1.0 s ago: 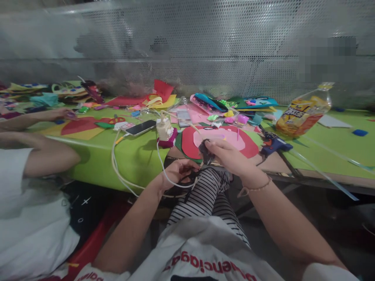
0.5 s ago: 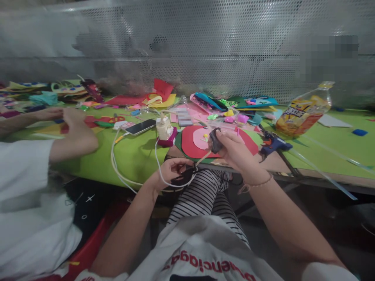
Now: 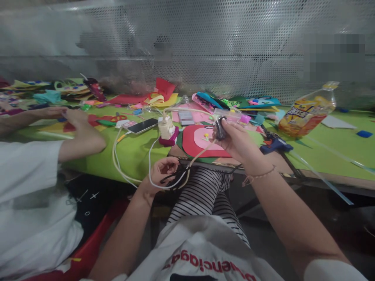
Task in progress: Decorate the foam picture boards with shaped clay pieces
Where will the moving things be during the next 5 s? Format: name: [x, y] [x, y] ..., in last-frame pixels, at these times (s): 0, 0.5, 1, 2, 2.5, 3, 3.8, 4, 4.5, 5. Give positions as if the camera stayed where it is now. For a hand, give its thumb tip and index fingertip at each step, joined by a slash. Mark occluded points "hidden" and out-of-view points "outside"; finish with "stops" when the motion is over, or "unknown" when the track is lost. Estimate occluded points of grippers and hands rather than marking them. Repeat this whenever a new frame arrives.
small plastic bag of black clay: [220, 129] [223, 125] [216, 136] [222, 150] [232, 161] [240, 159] [229, 127] [228, 128] [223, 122] [218, 122]
black power cord: [179, 173] [181, 169] [185, 173] [189, 182] [236, 170] stops
left hand: [177, 180]/[176, 164] [171, 178]/[168, 165] [177, 175]/[175, 172] [174, 192]/[176, 189] [180, 198]/[181, 189] [179, 220]/[175, 222] [166, 144]/[163, 148] [180, 144]/[180, 147] [217, 120]/[213, 121] [222, 124]/[222, 125]
right hand: [220, 119]/[219, 126] [223, 115]/[221, 122] [216, 128]/[214, 136] [217, 146]/[214, 142] [233, 157]/[227, 156] [239, 153]/[233, 156] [230, 123]/[226, 123] [230, 124]/[225, 124] [224, 118]/[224, 118] [221, 119]/[221, 118]

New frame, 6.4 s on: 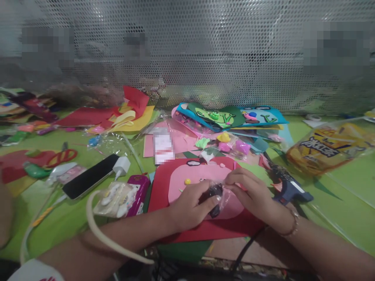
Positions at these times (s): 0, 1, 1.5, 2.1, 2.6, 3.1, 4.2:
small plastic bag of black clay: [213, 196] [207, 185] [215, 206] [232, 211] [232, 214] [213, 220] [207, 218]
left hand: [219, 197]/[221, 197] [216, 186]/[203, 190] [217, 190]/[213, 186] [222, 197]/[210, 206] [222, 202]/[211, 210] [223, 206]/[210, 211] [220, 204]/[211, 213]
right hand: [227, 185]/[226, 187] [222, 181]/[222, 186] [218, 186]/[220, 190] [220, 193]/[228, 206] [224, 197]/[228, 208] [221, 203]/[230, 210] [218, 208]/[230, 222]

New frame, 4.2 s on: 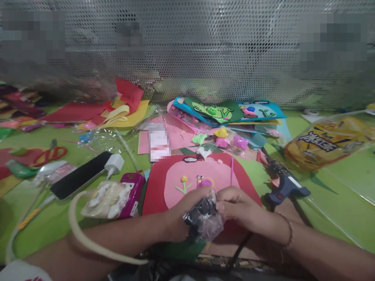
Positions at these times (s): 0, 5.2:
small plastic bag of black clay: [203, 217] [217, 155]
right hand: [215, 207]/[228, 221] [216, 160]/[210, 159]

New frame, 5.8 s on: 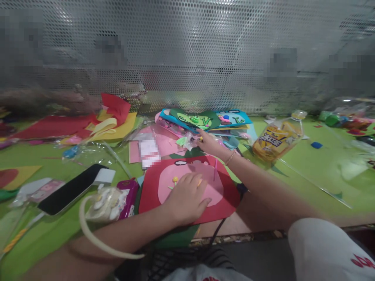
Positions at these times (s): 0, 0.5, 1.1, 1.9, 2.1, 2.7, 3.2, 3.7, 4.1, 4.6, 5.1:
thin black clay strip: hidden hidden hidden hidden hidden hidden hidden hidden [202, 167] [204, 161] [206, 156]
small black clay piece: hidden [194, 170] [192, 168] hidden hidden [198, 174] [197, 172] [197, 172] [194, 171] [194, 171] [200, 177]
left hand: [209, 200]/[208, 185] [195, 176]/[195, 171] [196, 175]/[190, 170] [203, 184]/[200, 197] [200, 181]/[201, 191] [196, 175]/[196, 182] [195, 175]/[195, 181] [196, 175]/[195, 181] [194, 172]/[192, 177] [195, 172]/[192, 178] [197, 180]/[198, 186]
right hand: [197, 141]/[193, 137] [197, 172]/[195, 172] [194, 170]/[193, 167] [194, 177]/[208, 190] [196, 177]/[205, 188] [199, 171]/[201, 177] [200, 171]/[200, 172] [200, 169]/[202, 175] [202, 163]/[205, 171] [206, 157]/[204, 157] [208, 153]/[210, 153]

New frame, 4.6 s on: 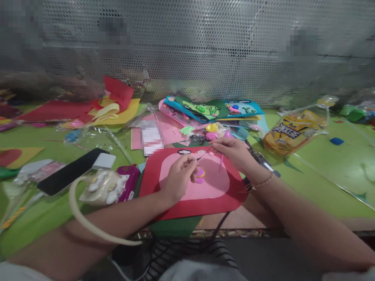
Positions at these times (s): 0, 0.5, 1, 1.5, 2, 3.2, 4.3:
thin black clay strip: [210, 150] [213, 144] [203, 148] [201, 148] [203, 148] [202, 150] [203, 151]
small black clay piece: [199, 159] [205, 166] [216, 190] [217, 191] stops
left hand: [200, 159]/[196, 166] [202, 169]/[202, 175] [211, 192]/[214, 197] stops
right hand: [212, 145]/[210, 145] [214, 142]/[216, 142] [208, 148]/[204, 148] [206, 148]/[202, 148] [207, 147]/[202, 147] [211, 151]/[207, 152] [209, 153]/[199, 151]

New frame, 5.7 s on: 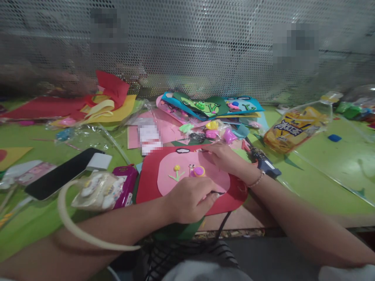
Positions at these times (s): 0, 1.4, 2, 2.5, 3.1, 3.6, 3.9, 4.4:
small black clay piece: [221, 194] [221, 193] [204, 164] [204, 163] [201, 162] [203, 163] [203, 163] [208, 167]
left hand: [214, 194]/[217, 200] [215, 193]/[217, 198] [203, 165]/[204, 172] [203, 165]/[202, 174] [201, 159]/[200, 165] [204, 163]/[201, 172] [203, 163]/[202, 172] [205, 168]/[206, 174]
right hand: [209, 153]/[199, 151] [205, 159]/[196, 153] [207, 163]/[208, 170] [206, 163]/[206, 166] [205, 165]/[193, 156] [204, 164]/[198, 162] [204, 161]/[204, 164] [205, 159]/[215, 172]

